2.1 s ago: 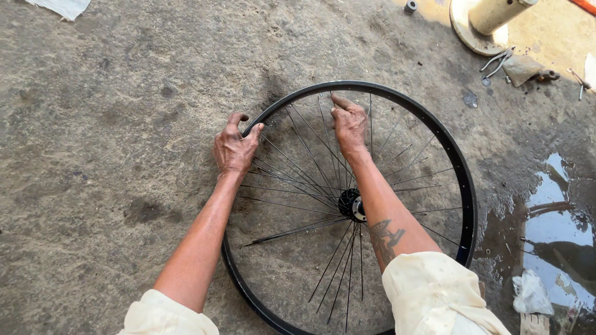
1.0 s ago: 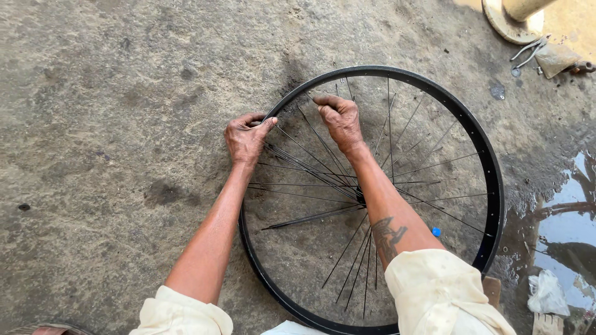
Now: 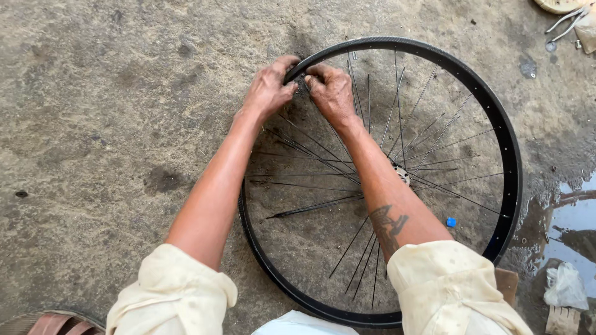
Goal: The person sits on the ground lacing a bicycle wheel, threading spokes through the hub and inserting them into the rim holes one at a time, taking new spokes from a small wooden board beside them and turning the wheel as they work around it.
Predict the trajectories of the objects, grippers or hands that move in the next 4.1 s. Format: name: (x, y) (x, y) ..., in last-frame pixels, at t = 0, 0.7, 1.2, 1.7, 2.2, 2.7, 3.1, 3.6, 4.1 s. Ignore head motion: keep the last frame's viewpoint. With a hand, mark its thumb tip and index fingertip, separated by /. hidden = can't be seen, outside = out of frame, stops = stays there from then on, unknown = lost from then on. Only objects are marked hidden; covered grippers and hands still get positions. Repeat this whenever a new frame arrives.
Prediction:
black bicycle wheel with hub and spokes: (380, 182) (384, 178) (379, 179) (370, 183) (369, 188) (369, 185) (373, 191) (372, 187) (375, 186)
left hand: (291, 79)/(297, 58) (293, 81)/(290, 60) (303, 75)/(300, 56) (294, 79)/(289, 66) (293, 82)/(289, 71) stops
right hand: (305, 73)/(305, 65) (300, 83)/(297, 80) (288, 120)/(278, 117) (434, 58)/(432, 62) (433, 80)/(431, 72) (389, 62)/(387, 53) (388, 70)/(388, 57) (348, 68)/(346, 57) (350, 70)/(345, 61)

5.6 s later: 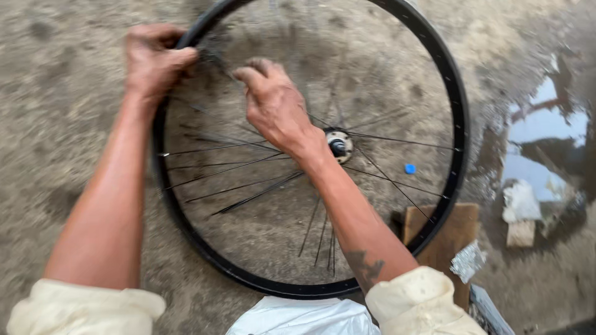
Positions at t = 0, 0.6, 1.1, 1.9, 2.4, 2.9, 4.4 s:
black bicycle wheel with hub and spokes: (312, 138) (302, 135) (293, 136) (302, 136) (303, 137) (293, 138) (310, 149)
left hand: (193, 49)/(196, 37) (236, 39)/(227, 10) (347, 152)/(329, 141) (344, 144)/(344, 128) (430, 114)/(435, 107) (413, 130)/(425, 121) (404, 62)/(400, 53)
right hand: (251, 86)/(241, 72) (476, 117)/(478, 107) (442, 123)/(448, 101) (445, 128)/(451, 103) (445, 132)/(446, 112) (438, 141)/(439, 123) (420, 47)/(415, 29)

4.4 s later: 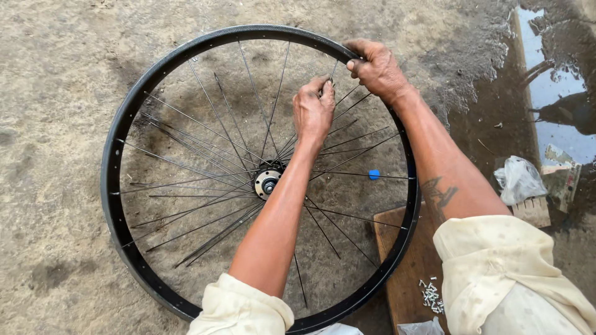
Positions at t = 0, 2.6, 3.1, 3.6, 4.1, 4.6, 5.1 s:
black bicycle wheel with hub and spokes: (262, 180) (265, 176) (267, 170) (247, 156) (248, 153) (249, 163) (250, 161)
right hand: (344, 58)/(335, 43) (241, 47)/(232, 29) (241, 73)/(240, 72) (405, 188)/(401, 179) (406, 222)/(401, 229) (431, 212)/(427, 222) (430, 209)/(427, 215)

